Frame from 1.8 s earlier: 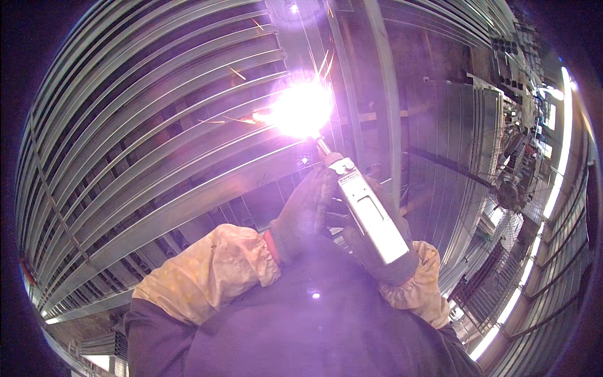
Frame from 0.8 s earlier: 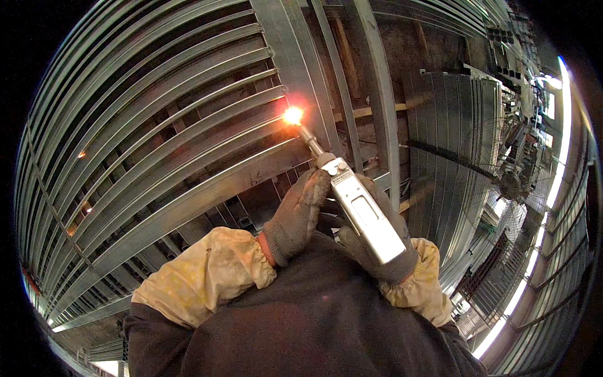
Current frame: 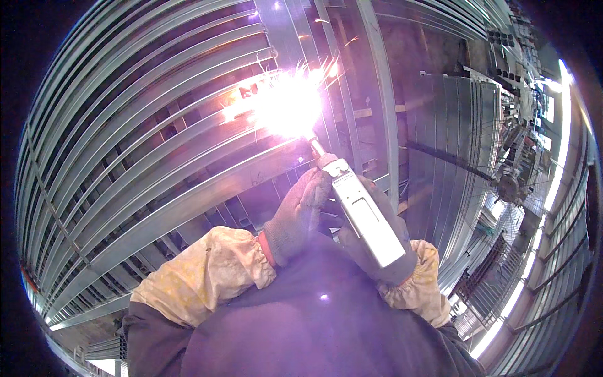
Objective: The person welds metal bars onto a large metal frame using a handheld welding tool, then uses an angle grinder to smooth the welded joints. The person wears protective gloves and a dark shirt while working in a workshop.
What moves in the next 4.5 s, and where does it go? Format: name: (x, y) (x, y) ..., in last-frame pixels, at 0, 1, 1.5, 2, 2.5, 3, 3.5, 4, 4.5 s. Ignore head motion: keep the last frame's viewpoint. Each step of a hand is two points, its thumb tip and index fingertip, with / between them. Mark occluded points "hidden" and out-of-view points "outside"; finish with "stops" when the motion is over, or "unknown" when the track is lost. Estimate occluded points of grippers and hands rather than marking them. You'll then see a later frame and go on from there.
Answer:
silver handheld laser welding gun: (362, 210) (362, 212) (363, 214) (363, 216) (365, 217) (375, 212) (374, 205) (374, 202) (377, 199)
left hand: (323, 174)/(340, 174) (321, 187)/(332, 175) (325, 178)/(345, 179) (327, 182)/(344, 186) (321, 184)/(341, 179) (338, 181)/(347, 176) (330, 176)/(340, 169) stops
right hand: (339, 232)/(357, 180) (340, 234)/(360, 180) (343, 236)/(362, 183) (342, 238)/(362, 186) (344, 238)/(360, 187) (352, 239)/(369, 180) (349, 232)/(363, 175) (348, 230)/(360, 174) (357, 230)/(367, 176)

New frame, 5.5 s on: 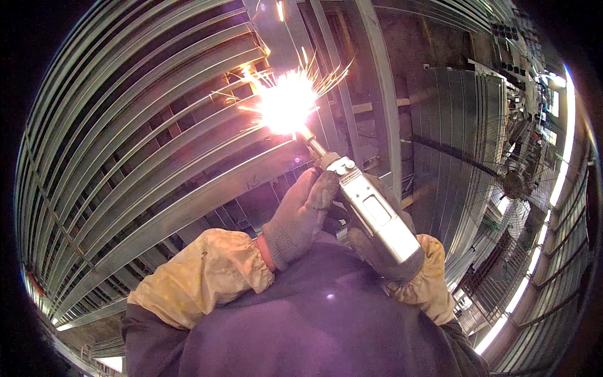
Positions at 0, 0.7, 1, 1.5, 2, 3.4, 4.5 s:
left hand: (327, 173)/(343, 173) (325, 179)/(340, 178) (325, 177)/(341, 174) (324, 179)/(343, 175) (326, 186)/(344, 175) (334, 182)/(340, 179) (327, 174)/(341, 175)
right hand: (347, 229)/(360, 177) (347, 234)/(361, 180) (347, 232)/(362, 184) (349, 233)/(365, 186) (347, 240)/(365, 185) (350, 241)/(363, 185) (348, 232)/(362, 180)

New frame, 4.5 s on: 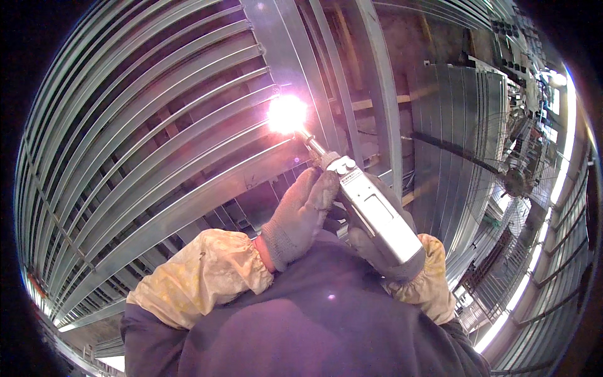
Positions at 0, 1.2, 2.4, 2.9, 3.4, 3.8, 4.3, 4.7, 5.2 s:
left hand: (327, 173)/(342, 173) (324, 178)/(341, 177) (328, 183)/(344, 178) (325, 184)/(342, 174) (329, 189)/(344, 182) (329, 185)/(344, 176) (336, 182)/(337, 187) (330, 176)/(344, 173) (332, 177)/(347, 169)
right hand: (349, 231)/(362, 178) (348, 230)/(366, 182) (348, 239)/(363, 185) (348, 238)/(363, 185) (347, 237)/(362, 188) (351, 240)/(364, 186) (353, 239)/(363, 186) (357, 243)/(372, 191) (355, 232)/(369, 181)

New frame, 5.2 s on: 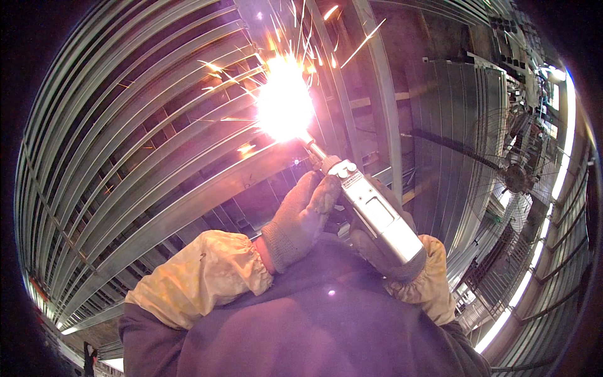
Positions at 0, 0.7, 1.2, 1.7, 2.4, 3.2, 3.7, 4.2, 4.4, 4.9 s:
silver handheld laser welding gun: (375, 210) (385, 208) (400, 232) (385, 281) outside (215, 178) (180, 183) (106, 131) (98, 50) (89, 72)
left hand: (326, 180)/(342, 171) (358, 187)/(357, 190) (340, 235)/(337, 195) outside outside unknown
right hand: (350, 234)/(364, 183) (375, 236)/(373, 224) (389, 257)/(378, 243) (376, 295)/(367, 280) (209, 376)/(199, 359) (135, 134)/(141, 101) (176, 205)/(187, 174) (113, 169)/(109, 101) (96, 90)/(107, 19) (90, 90)/(98, 36)

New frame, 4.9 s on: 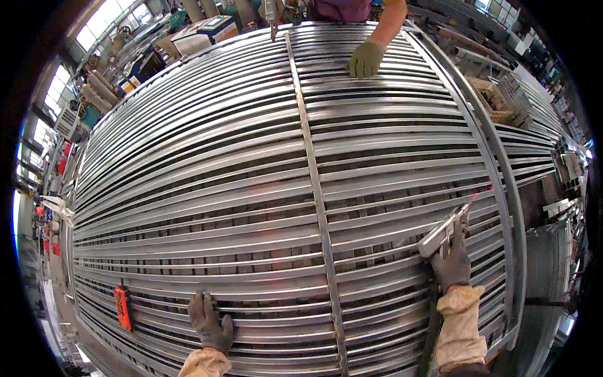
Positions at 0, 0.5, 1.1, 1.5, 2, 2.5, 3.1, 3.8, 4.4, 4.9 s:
silver handheld laser welding gun: (439, 238) (439, 240) (440, 242) (440, 239) (440, 238) (441, 235) (438, 223) (458, 209) (343, 350) outside
left hand: (226, 320)/(207, 296) (225, 319)/(205, 297) (225, 319)/(205, 297) (225, 319)/(205, 297) (225, 322)/(204, 298) (227, 320)/(208, 296) (231, 310)/(209, 293) (242, 302)/(219, 282) (245, 314)/(228, 285) outside
right hand: (439, 252)/(460, 220) (443, 257)/(458, 229) (443, 260)/(460, 233) (442, 258)/(459, 231) (442, 256)/(460, 231) (440, 252)/(458, 228) (426, 246)/(451, 218) (443, 220)/(452, 202) (348, 373)/(368, 353) outside

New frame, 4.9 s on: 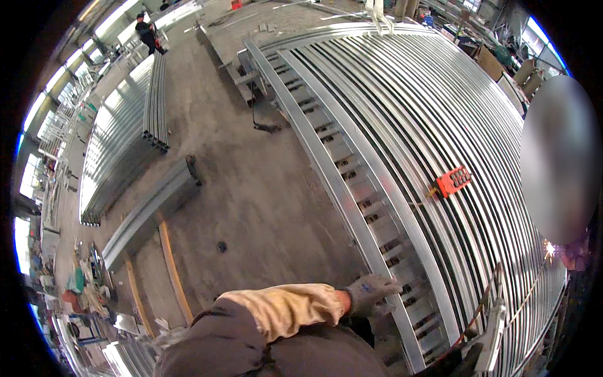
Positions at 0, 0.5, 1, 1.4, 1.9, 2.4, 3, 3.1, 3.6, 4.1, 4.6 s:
silver handheld laser welding gun: (492, 337) (433, 193) (358, 111) (364, 87) (353, 89) (338, 76) (301, 32) (285, 29) (288, 28) (284, 22) (293, 31)
left hand: (391, 308)/(403, 291) (300, 128)/(305, 94) (243, 38)/(244, 31) (281, 78)/(294, 74) (300, 82)/(313, 76) (299, 83)/(312, 77) (282, 67)/(298, 62) (278, 64)/(292, 62) (262, 52)/(271, 51) (255, 100)/(262, 95) (253, 106)/(252, 112)
right hand: (461, 310)/(464, 299) (411, 196)/(409, 191) (338, 113)/(352, 117) (347, 89)/(351, 96) (339, 90)/(347, 96) (331, 76)/(335, 82) (287, 38)/(302, 32) (276, 35)/(291, 25) (253, 66)/(261, 69) (267, 46)/(273, 48) (273, 53)/(278, 56)

